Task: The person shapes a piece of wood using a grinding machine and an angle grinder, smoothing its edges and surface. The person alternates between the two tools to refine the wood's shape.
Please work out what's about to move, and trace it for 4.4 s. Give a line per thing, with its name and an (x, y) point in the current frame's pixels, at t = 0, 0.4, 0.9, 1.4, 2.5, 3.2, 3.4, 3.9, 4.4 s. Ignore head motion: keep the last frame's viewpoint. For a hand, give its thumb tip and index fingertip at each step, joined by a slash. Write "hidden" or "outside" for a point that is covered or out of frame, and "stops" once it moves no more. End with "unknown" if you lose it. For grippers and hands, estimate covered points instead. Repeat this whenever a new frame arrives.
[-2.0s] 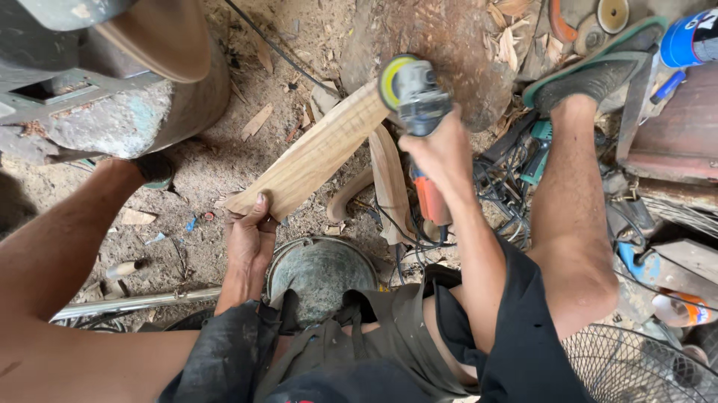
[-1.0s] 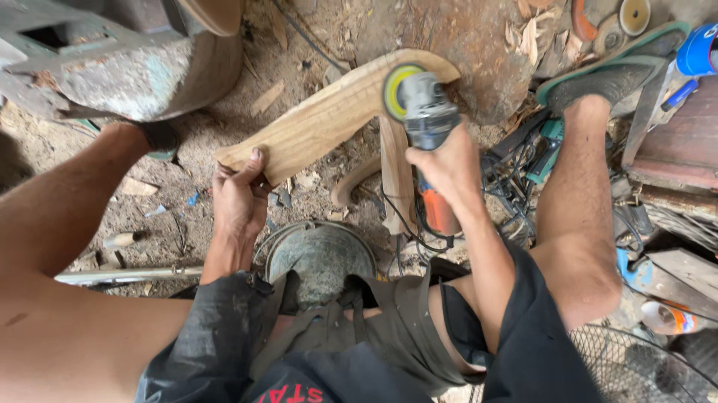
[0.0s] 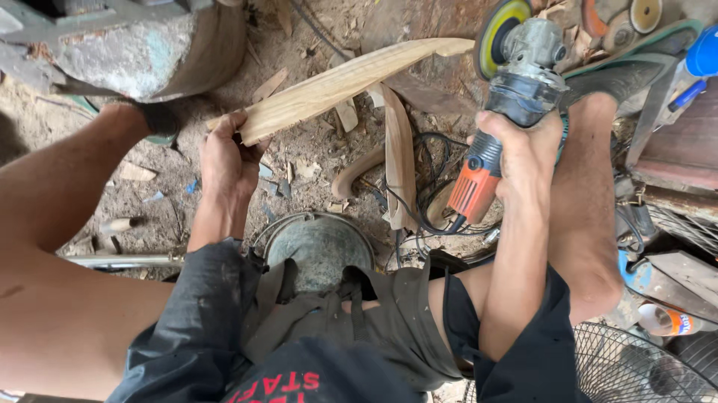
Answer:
orange and black angle grinder: (514, 110) (457, 117) (376, 155) (418, 132) (397, 134) (347, 178) (408, 144) (335, 166) (324, 159)
left hand: (238, 115)/(244, 115) (229, 91)/(233, 85) (233, 100)/(234, 97) (232, 103)/(233, 100) (247, 119)/(254, 116) (236, 109)/(254, 98) (236, 109)/(255, 100) (200, 110)/(253, 102) (205, 106)/(253, 97)
right hand: (483, 116)/(500, 100) (433, 137)/(459, 102) (369, 190)/(393, 145) (396, 157)/(422, 113) (381, 165)/(406, 117) (332, 201)/(361, 161) (387, 167)/(414, 126) (319, 193)/(347, 151) (308, 190)/(337, 144)

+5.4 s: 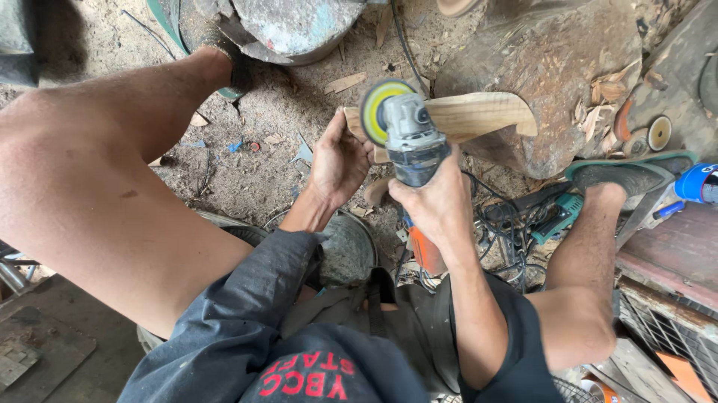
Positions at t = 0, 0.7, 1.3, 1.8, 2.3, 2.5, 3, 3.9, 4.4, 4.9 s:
flat curved wooden board: (447, 119) (440, 124) (438, 124) (468, 93) (422, 100) (429, 100) (428, 111) (473, 129) (484, 142) (453, 109)
orange and black angle grinder: (417, 165) (498, 168) (485, 167) (500, 179) (584, 212) (582, 209) (599, 214) (585, 221) (580, 213) (559, 205)
left hand: (337, 107)/(369, 110) (352, 127)/(358, 127) (371, 137)/(371, 130) (395, 141)/(388, 138) (390, 142)/(394, 123) (387, 93)/(426, 70) (415, 122)/(430, 118) (471, 129)/(461, 107) (459, 156)/(469, 135) (323, 113)/(382, 131)
right hand: (389, 182)/(429, 146) (465, 182)/(488, 163) (462, 183)/(489, 161) (475, 190)/(509, 160) (568, 202)/(579, 196) (567, 199)/(578, 193) (584, 207)/(591, 201) (573, 211)/(572, 208) (570, 205)/(568, 201) (548, 200)/(551, 193)

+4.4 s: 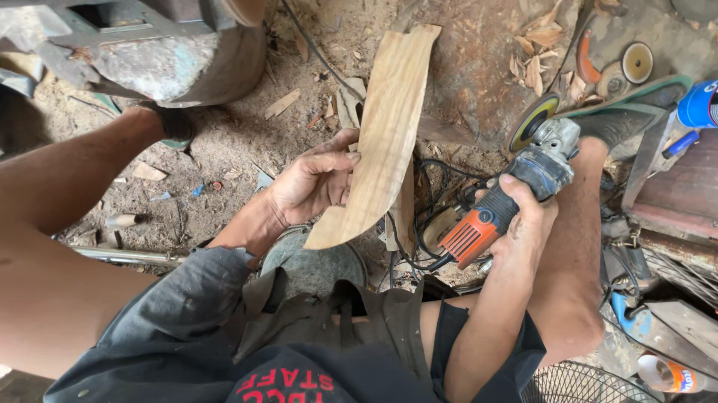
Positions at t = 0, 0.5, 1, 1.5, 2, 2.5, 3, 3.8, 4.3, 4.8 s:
flat curved wooden board: (387, 134) (321, 115) (327, 108) (329, 116) (329, 125) (335, 123) (334, 127) (340, 122) (377, 79) (443, 50)
orange and black angle grinder: (525, 182) (495, 180) (381, 207) (380, 190) (399, 152) (443, 124) (419, 131) (444, 129) (528, 121) (521, 135)
left hand: (354, 160)/(373, 130) (183, 159)/(260, 157) (235, 161)/(262, 155) (240, 166)/(261, 164) (237, 164)/(258, 163) (238, 165)/(259, 165) (243, 165)/(260, 164) (245, 166)/(259, 166) (298, 146)/(307, 140) (437, 211)/(428, 173)
right hand: (509, 177)/(513, 171) (480, 177)/(488, 167) (362, 227)/(380, 191) (365, 211)/(391, 174) (380, 179)/(397, 147) (416, 146)/(435, 117) (401, 155)/(425, 124) (425, 150)/(457, 126) (508, 123)/(516, 115) (523, 132)/(508, 129)

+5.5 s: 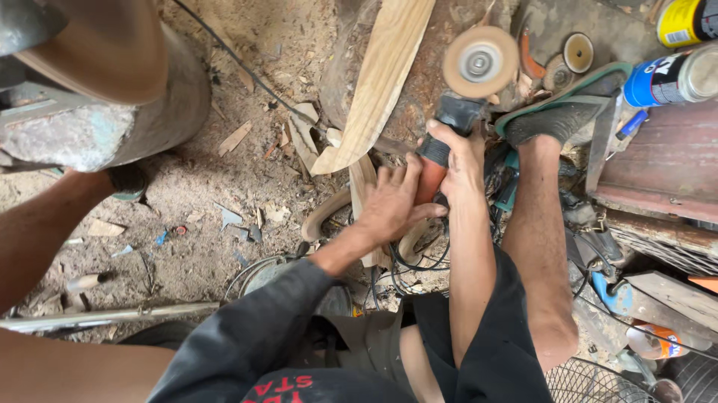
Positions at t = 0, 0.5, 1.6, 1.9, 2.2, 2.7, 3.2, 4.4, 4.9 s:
flat curved wooden board: (387, 65) (374, 68) (314, 113) (294, 164) (270, 166) (216, 19) (213, 65) (218, 88) (221, 127)
orange and black angle grinder: (451, 129) (470, 92) (448, 91) (453, 101) (418, 92) (425, 118) stops
left hand: (436, 204)/(410, 153) (372, 155)/(384, 138) (309, 219)/(339, 205) (286, 251)/(318, 237) (259, 249)/(295, 244) (244, 203)/(229, 168) (207, 155)/(210, 133) (223, 204)/(219, 179) (238, 251)/(233, 221)
right hand: (438, 128)/(446, 115) (465, 81)/(455, 84) (431, 106)/(472, 96) (428, 132)/(469, 118) (400, 110)/(426, 91) outside/(210, 13) outside (220, 27)/(216, 43) (210, 48)/(208, 69)

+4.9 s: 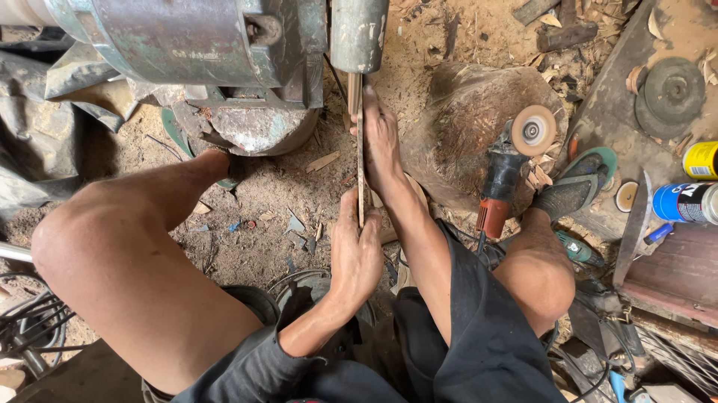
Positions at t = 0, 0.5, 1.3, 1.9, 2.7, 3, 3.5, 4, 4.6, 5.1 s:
flat curved wooden board: (360, 140) (358, 177) (358, 156) (366, 130) (366, 141) (363, 136) (362, 132) (448, 134) (438, 143) (376, 111)
left hand: (371, 213)/(370, 195) (370, 252)/(366, 228) (365, 224)/(363, 200) (368, 170)/(366, 157) (381, 152)/(370, 130) (379, 143)/(361, 125) (380, 163)/(366, 146) (461, 263)/(451, 226) (458, 267)/(446, 233) (382, 170)/(377, 165)
right hand: (372, 92)/(353, 104) (370, 126)/(355, 127) (372, 98)/(356, 97) (380, 78)/(368, 91) (378, 41)/(365, 59) (376, 34)/(363, 53) (375, 49)/(363, 72) (464, 53)/(447, 56) (473, 38)/(445, 35) (393, 42)/(377, 56)

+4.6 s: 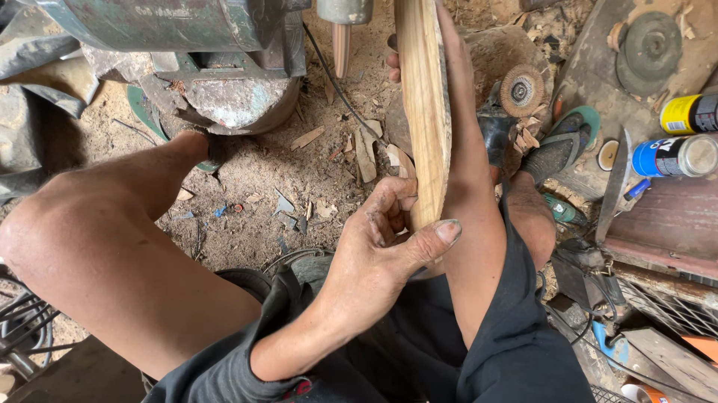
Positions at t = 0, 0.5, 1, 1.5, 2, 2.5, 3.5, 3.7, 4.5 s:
flat curved wooden board: (424, 101) (357, 75) (347, 83) (345, 114) (346, 138) (407, 123) (464, 112) (474, 138) (453, 138)
left hand: (451, 225)/(437, 194) (367, 136)/(361, 132) (360, 147)/(356, 133) (360, 183)/(354, 168) (360, 217)/(356, 202) (397, 255)/(351, 203) (370, 213)/(348, 172) (405, 191)/(425, 196) (441, 206)/(451, 170)
right hand: outside (370, 0)/(355, 18) (349, 22)/(343, 46) (354, 49)/(339, 71) (357, 72)/(351, 75) (446, 83)/(396, 77) (450, 136)/(444, 129) (438, 143)/(447, 125) (425, 147)/(434, 120)

